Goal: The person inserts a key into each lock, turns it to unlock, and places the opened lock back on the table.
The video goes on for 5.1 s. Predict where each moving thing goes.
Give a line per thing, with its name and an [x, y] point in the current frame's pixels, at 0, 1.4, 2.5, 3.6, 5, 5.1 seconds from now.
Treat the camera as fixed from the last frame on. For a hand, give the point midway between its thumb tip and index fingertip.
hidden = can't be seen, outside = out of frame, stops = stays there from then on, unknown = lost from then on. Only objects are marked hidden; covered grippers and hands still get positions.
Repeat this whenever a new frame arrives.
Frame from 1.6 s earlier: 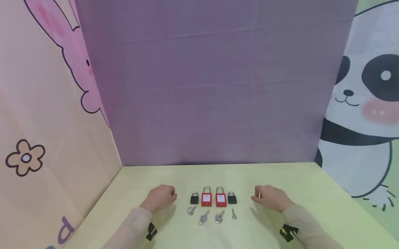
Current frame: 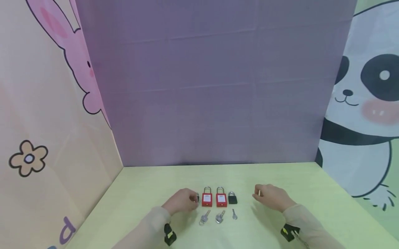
left hand: [198, 206] [197, 188] [193, 183] [197, 184] [195, 189] [195, 188]

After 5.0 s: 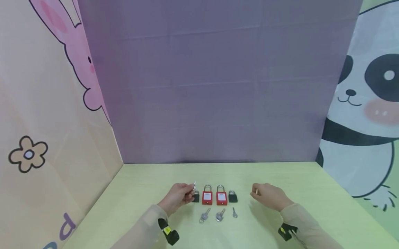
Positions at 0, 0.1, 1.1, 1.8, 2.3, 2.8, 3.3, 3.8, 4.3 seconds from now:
small black padlock: [196, 198] [196, 198] [196, 198] [194, 197] [197, 193] [220, 181] stops
small silver key: [195, 186] [194, 185] [191, 183] [190, 184] [187, 183] [188, 183] [190, 182] stops
left hand: [196, 187] [195, 186] [191, 184] [190, 185] [188, 184] [189, 183] [191, 183] stops
right hand: [253, 195] [253, 196] [220, 192] [198, 197] [199, 194] [221, 183] stops

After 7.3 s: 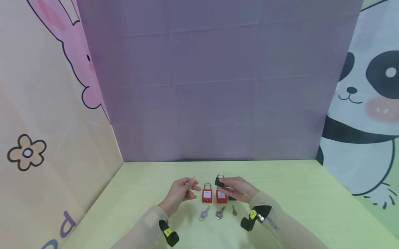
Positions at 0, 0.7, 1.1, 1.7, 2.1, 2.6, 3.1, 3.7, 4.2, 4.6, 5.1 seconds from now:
small silver key: [193, 181] [193, 178] [197, 178] [211, 192] [214, 188] [214, 188] [215, 187] [203, 182] [202, 183] [196, 180] [211, 194]
left hand: [197, 181] [196, 181] [199, 183] [214, 194] [216, 193] [217, 189] [216, 189] [207, 184] [203, 178] [202, 181] [213, 193]

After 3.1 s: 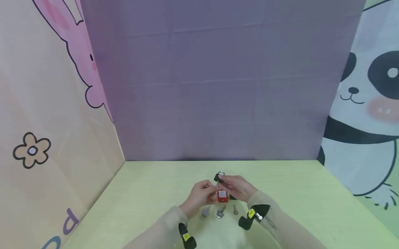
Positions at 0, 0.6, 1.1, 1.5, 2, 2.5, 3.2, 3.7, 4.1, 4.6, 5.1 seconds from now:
small silver key: [216, 186] [205, 181] [203, 182] [197, 179] [212, 193] [213, 187] stops
left hand: [217, 188] [208, 183] [204, 177] [203, 180] [214, 192] [215, 190] [216, 191] [217, 187] [218, 188] stops

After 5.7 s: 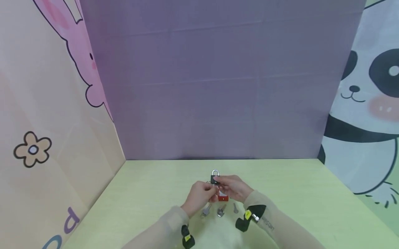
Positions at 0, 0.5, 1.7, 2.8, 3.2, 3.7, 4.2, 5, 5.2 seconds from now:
left hand: [219, 190] [219, 191] [215, 170] [217, 171] [216, 171] [212, 169] [210, 169] [205, 171] [201, 173]

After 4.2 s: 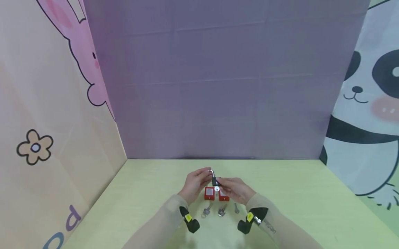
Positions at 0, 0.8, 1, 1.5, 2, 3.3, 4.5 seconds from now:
small black padlock: [215, 181] [216, 181] [215, 181] [214, 183] [202, 186] [194, 195] [194, 197]
small silver key: [216, 189] [217, 189] [217, 189] [216, 191] hidden [198, 201] hidden
left hand: [210, 169] [206, 170] [202, 173] [189, 183] [186, 181] stops
right hand: [217, 179] [218, 180] [218, 180] [216, 182] [204, 184] [195, 197] [198, 195]

